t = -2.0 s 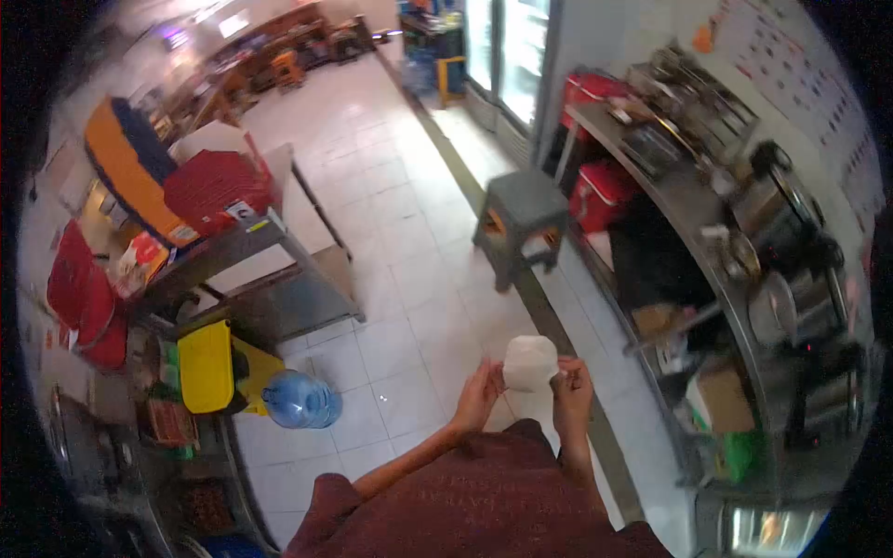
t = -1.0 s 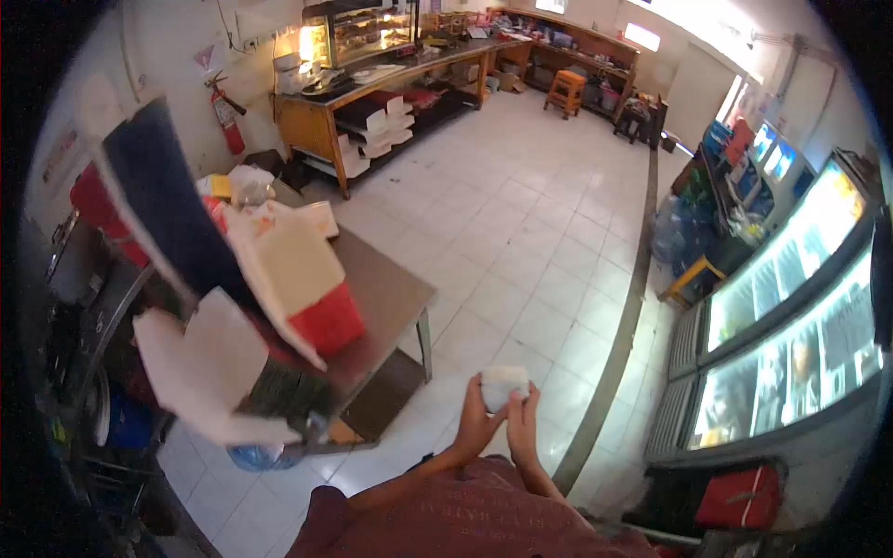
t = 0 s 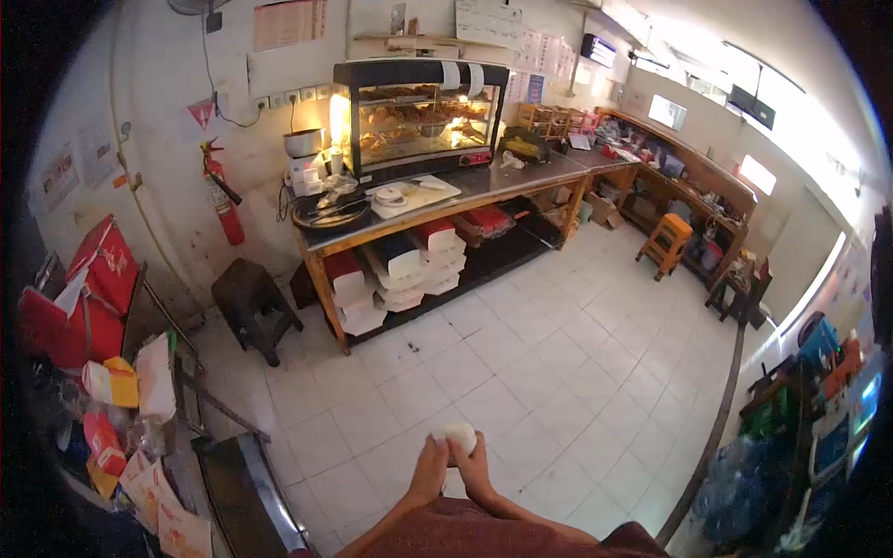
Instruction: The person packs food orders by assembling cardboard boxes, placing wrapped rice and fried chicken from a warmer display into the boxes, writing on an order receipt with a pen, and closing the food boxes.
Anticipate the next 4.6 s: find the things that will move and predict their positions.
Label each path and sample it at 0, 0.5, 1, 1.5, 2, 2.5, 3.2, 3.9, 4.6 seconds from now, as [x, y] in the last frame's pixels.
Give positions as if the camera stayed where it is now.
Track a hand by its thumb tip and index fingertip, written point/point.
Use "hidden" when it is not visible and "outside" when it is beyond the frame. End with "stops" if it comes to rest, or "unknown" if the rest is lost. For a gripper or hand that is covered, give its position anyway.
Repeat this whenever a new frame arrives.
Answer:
white wrapped rice ball: [455, 438] [459, 271] [468, 237] [465, 236] [433, 248] [329, 337] [147, 387] [138, 483] [156, 516]
left hand: [440, 439]/[445, 433] [454, 275]/[436, 278] [469, 242]/[451, 250] [476, 228]/[451, 236] [441, 240]/[421, 248] [316, 372]/[316, 374] unknown
right hand: [452, 437]/[460, 433] [456, 268]/[461, 269] [467, 236]/[466, 238] [462, 241]/[461, 243] [435, 246]/[431, 248] [321, 320]/[321, 334] [144, 365]/[142, 376] [127, 463]/[128, 475] [141, 499]/[146, 511]

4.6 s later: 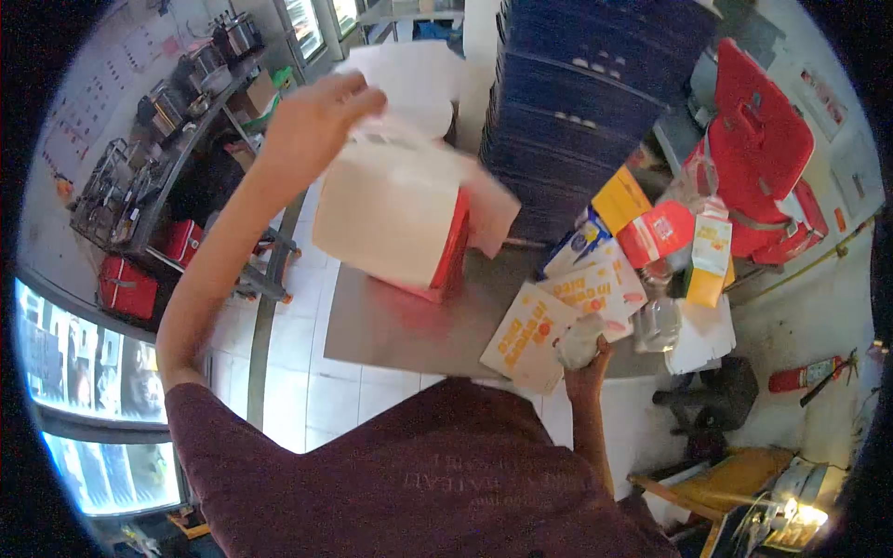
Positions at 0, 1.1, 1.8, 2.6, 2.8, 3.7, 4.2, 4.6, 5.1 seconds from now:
white wrapped rice ball: [579, 342] [633, 420] [622, 392] [619, 395] [597, 404] [616, 403] [597, 407] [585, 403] [677, 511]
red cardboard meal box: [398, 202] [653, 404] [639, 394] [638, 385] [619, 396] [635, 394] [617, 401] [608, 405] [679, 523]
stack of red cardboard boxes: [426, 258] [420, 229] [420, 229] [420, 229] [420, 229] [420, 229] [420, 229] [420, 229] hidden
stack of yellow-green clamshell boxes: [709, 258] [709, 258] [709, 258] [720, 246] [707, 240] [712, 274] [717, 260] stops
green-and-white clamshell box: hidden hidden hidden hidden hidden hidden [773, 303] [736, 319] outside
left hand: [348, 109]/[367, 99] [611, 402]/[592, 394] [634, 388]/[605, 359] [622, 388]/[622, 370] [593, 401]/[594, 386] [618, 395]/[612, 384] [592, 396]/[593, 388] [580, 380]/[590, 380] [696, 500]/[686, 497]
right hand: [605, 333]/[586, 316] [641, 434]/[636, 410] [730, 384]/[718, 365] [744, 225]/[732, 218] [731, 215]/[720, 223] [734, 230]/[726, 223] [784, 280]/[777, 273] [731, 302]/[726, 301] outside

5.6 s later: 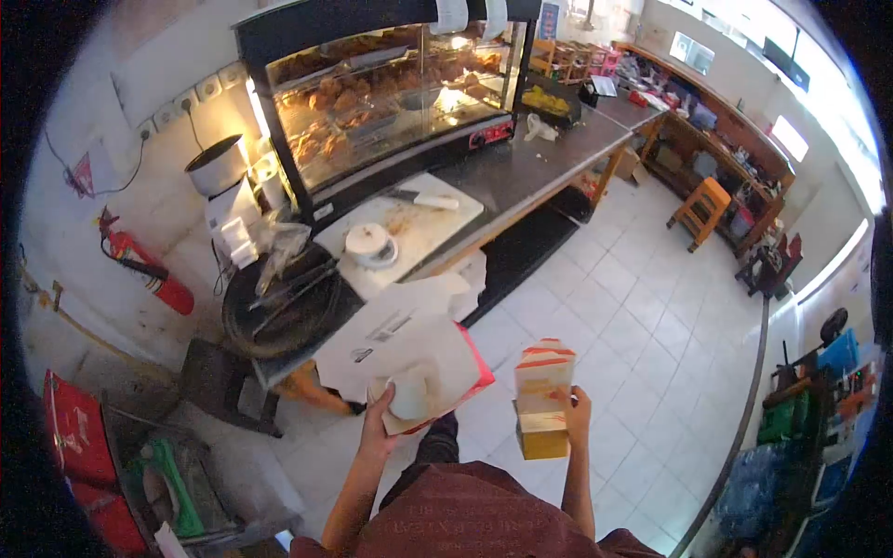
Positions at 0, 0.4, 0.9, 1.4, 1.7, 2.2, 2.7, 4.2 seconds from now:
white wrapped rice ball: [409, 392] [460, 214] [465, 188] [468, 169] stops
red cardboard meal box: [419, 377] [475, 204] [476, 162] [465, 175] stops
green-and-white clamshell box: [544, 399] [564, 216] [523, 121] stops
left hand: [391, 389]/[391, 374] [453, 201]/[445, 203] [468, 163]/[448, 170] [460, 172]/[446, 174] [466, 160]/[457, 163] [525, 119]/[511, 108] [505, 133]/[504, 127] [474, 120]/[466, 118]
right hand: [560, 390]/[559, 393] [584, 240]/[580, 241] [523, 159]/[523, 152] [537, 113]/[535, 111] [529, 124]/[530, 124] [520, 118]/[512, 119] [519, 94]/[492, 92] [477, 68]/[474, 68]

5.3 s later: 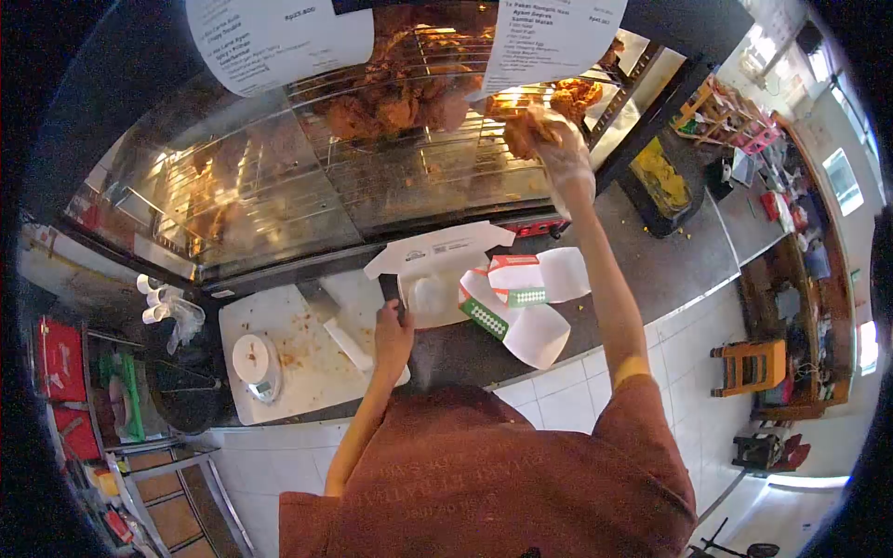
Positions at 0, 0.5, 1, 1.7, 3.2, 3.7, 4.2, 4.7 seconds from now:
white wrapped rice ball: [428, 294] [423, 302] [357, 345] [349, 351] [630, 252] stops
red cardboard meal box: [441, 285] [435, 292] [366, 334] [361, 344] [657, 252] stops
fried chicken piece: [527, 134] [475, 305] [398, 312] [391, 322] [646, 278] stops
left hand: [409, 314]/[396, 306] [395, 319]/[391, 320] [339, 369]/[328, 360] [306, 381]/[297, 372] [398, 350]/[397, 327] [373, 362]/[378, 345] [363, 365]/[368, 350] [382, 364]/[384, 350]
right hand: [535, 143]/[534, 122] [471, 312]/[460, 305] [405, 322]/[399, 310] [390, 336]/[396, 321] [572, 242]/[567, 222] [493, 120]/[505, 97] [523, 81]/[538, 62] [507, 62]/[507, 41]

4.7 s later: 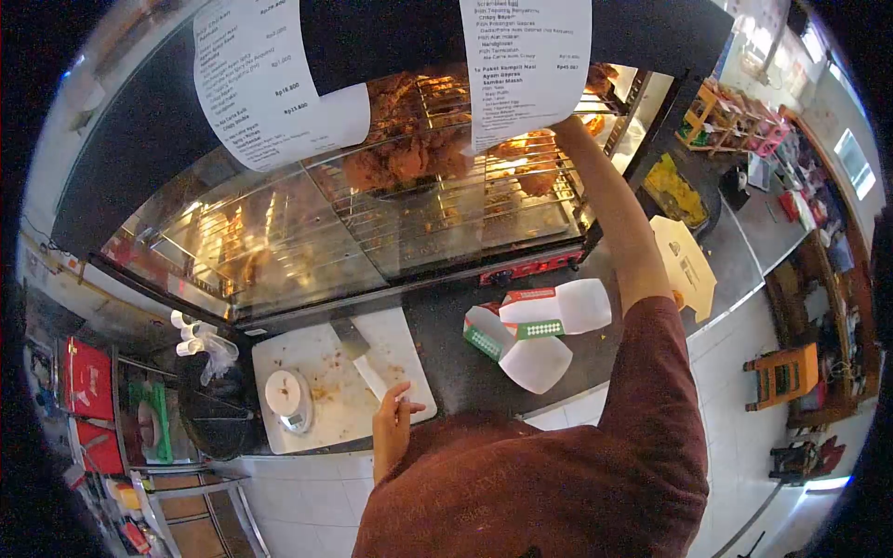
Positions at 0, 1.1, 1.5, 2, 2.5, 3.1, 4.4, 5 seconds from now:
green-and-white clamshell box: [518, 350] [518, 350] [518, 350] [518, 350] [518, 350] [512, 348] [288, 355] [249, 389]
fried chicken piece: hidden hidden [549, 132] [548, 208] [577, 299] [590, 301] [596, 311] [596, 311]
sliding glass warmer door: [244, 244] [244, 244] [244, 244] [244, 244] [244, 244] [244, 244] [244, 244] [219, 264]
left hand: [406, 399]/[408, 386] [436, 397]/[437, 384] [454, 393]/[457, 380] [480, 390]/[481, 381] [511, 370]/[501, 371] [499, 365]/[499, 362] [308, 409]/[292, 392] [212, 348]/[200, 331]
right hand: [510, 102]/[507, 80] [539, 111]/[528, 93] [540, 116]/[525, 103] [545, 205]/[532, 180] [581, 307]/[592, 283] [609, 299]/[619, 291] [335, 365]/[342, 350] [292, 358]/[296, 340]

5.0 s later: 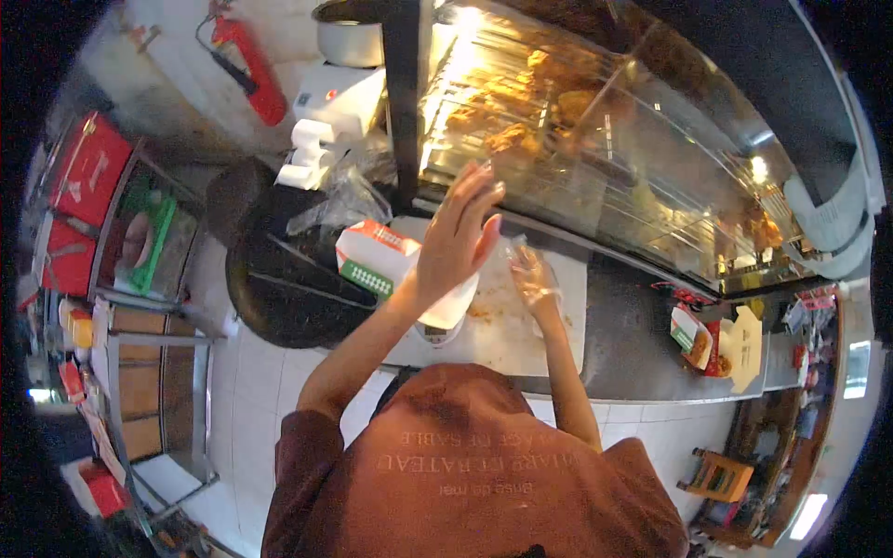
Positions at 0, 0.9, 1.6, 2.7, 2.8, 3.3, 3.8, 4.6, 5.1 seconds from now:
crispy fried chicken skin: hidden hidden hidden hidden hidden hidden [720, 122] [511, 197] [427, 296]
sliding glass warmer door: [516, 119] [657, 155] [735, 229] [764, 251] stops
left hand: [495, 220]/[497, 189] [609, 165]/[579, 119] [699, 259]/[690, 190] [349, 336]/[334, 305] [358, 336]/[340, 306] [374, 350]/[365, 321] [392, 356]/[386, 334] [403, 356]/[394, 335] [417, 345]/[404, 313]
right hand: [517, 269]/[518, 249] [547, 361]/[548, 361] [450, 348]/[452, 331] [690, 75]/[698, 59] [685, 70]/[694, 55] [710, 87]/[721, 67] [717, 102]/[727, 83] [538, 248]/[528, 228] [421, 287]/[418, 273]

